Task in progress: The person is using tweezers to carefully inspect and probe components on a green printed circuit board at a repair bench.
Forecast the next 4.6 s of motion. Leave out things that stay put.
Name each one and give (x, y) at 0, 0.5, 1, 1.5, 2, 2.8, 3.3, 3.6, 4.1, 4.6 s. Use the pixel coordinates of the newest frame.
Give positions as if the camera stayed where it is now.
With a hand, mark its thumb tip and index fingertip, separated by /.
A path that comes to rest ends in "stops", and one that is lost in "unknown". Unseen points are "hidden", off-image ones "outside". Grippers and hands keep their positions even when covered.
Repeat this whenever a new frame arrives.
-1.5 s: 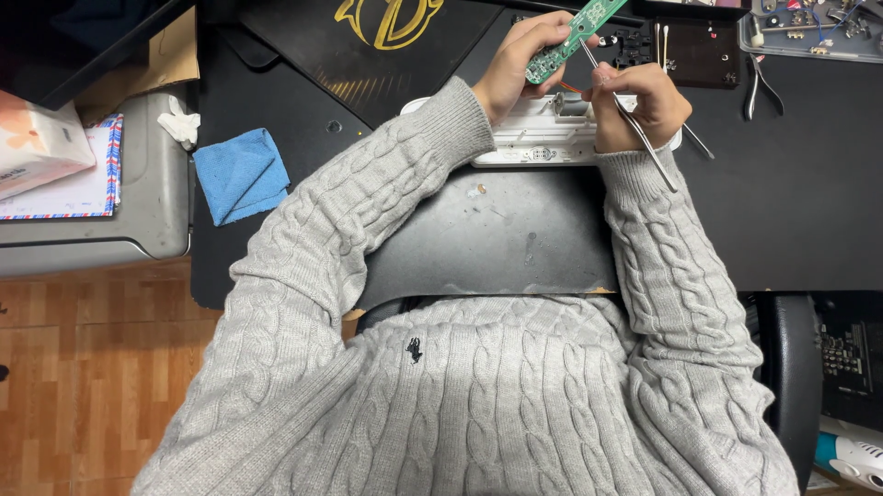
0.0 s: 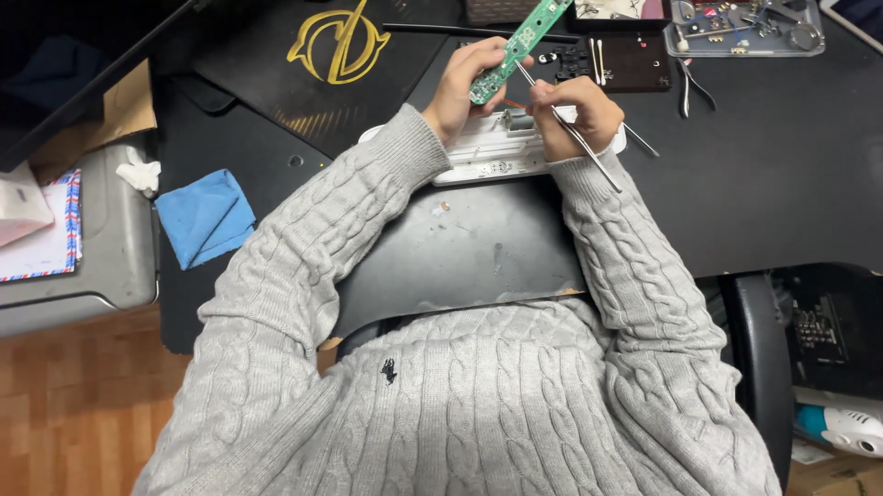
right hand: (536, 88)/(540, 102) (532, 89)/(538, 104) (536, 85)/(541, 99) (534, 86)/(543, 100) (544, 79)/(555, 91) stops

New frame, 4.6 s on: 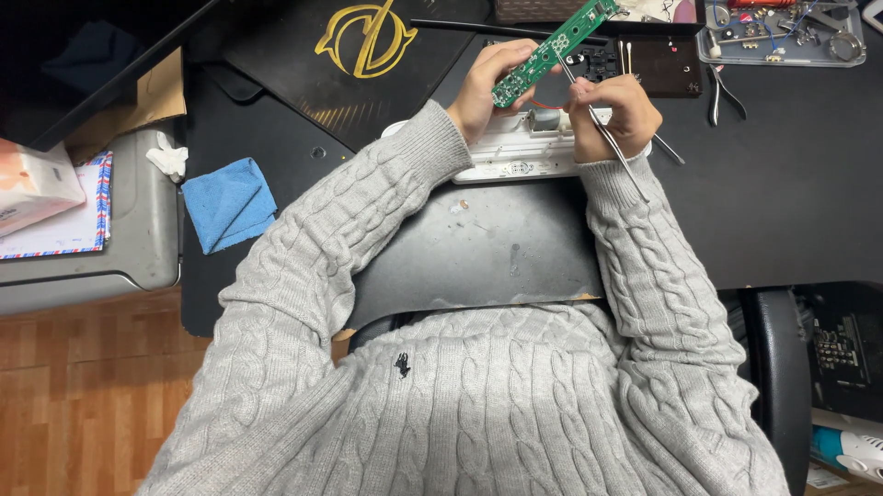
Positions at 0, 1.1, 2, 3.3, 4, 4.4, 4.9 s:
green printed circuit board: (555, 48) (562, 64) (561, 64) (561, 71) (551, 76) (566, 83) (564, 100)
long metal tweezers: (603, 128) (640, 117) (638, 118) (637, 119) (626, 119) (629, 121) (613, 125)
left hand: (531, 47)/(555, 72) (537, 61)/(559, 85) (537, 62)/(557, 85) (542, 73)/(558, 93) (547, 69)/(578, 61) (563, 89)/(582, 59) (568, 126)/(585, 75)
right hand: (575, 84)/(582, 101) (617, 64)/(627, 84) (616, 65)/(623, 87) (614, 67)/(624, 85) (602, 71)/(613, 85) (607, 70)/(618, 84) (581, 78)/(600, 94)

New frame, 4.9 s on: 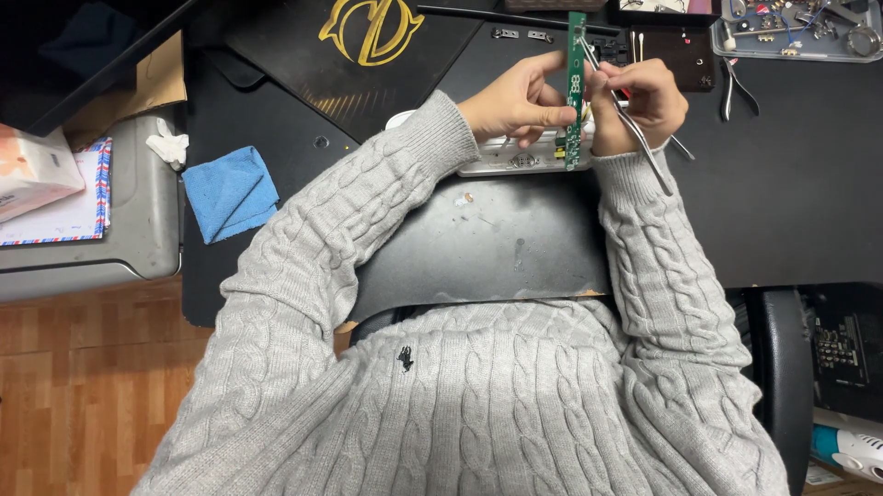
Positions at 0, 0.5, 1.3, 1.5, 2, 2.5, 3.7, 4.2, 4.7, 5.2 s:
left hand: (579, 119)/(597, 65) (578, 126)/(596, 80) (580, 124)/(596, 82) stops
right hand: (594, 68)/(612, 85) (584, 75)/(601, 88) (584, 74)/(605, 89) (583, 77)/(605, 91) (583, 76)/(603, 89) (583, 78)/(602, 93) (579, 83)/(599, 94) (580, 79)/(600, 91) (584, 78)/(601, 93) (578, 84)/(598, 95)

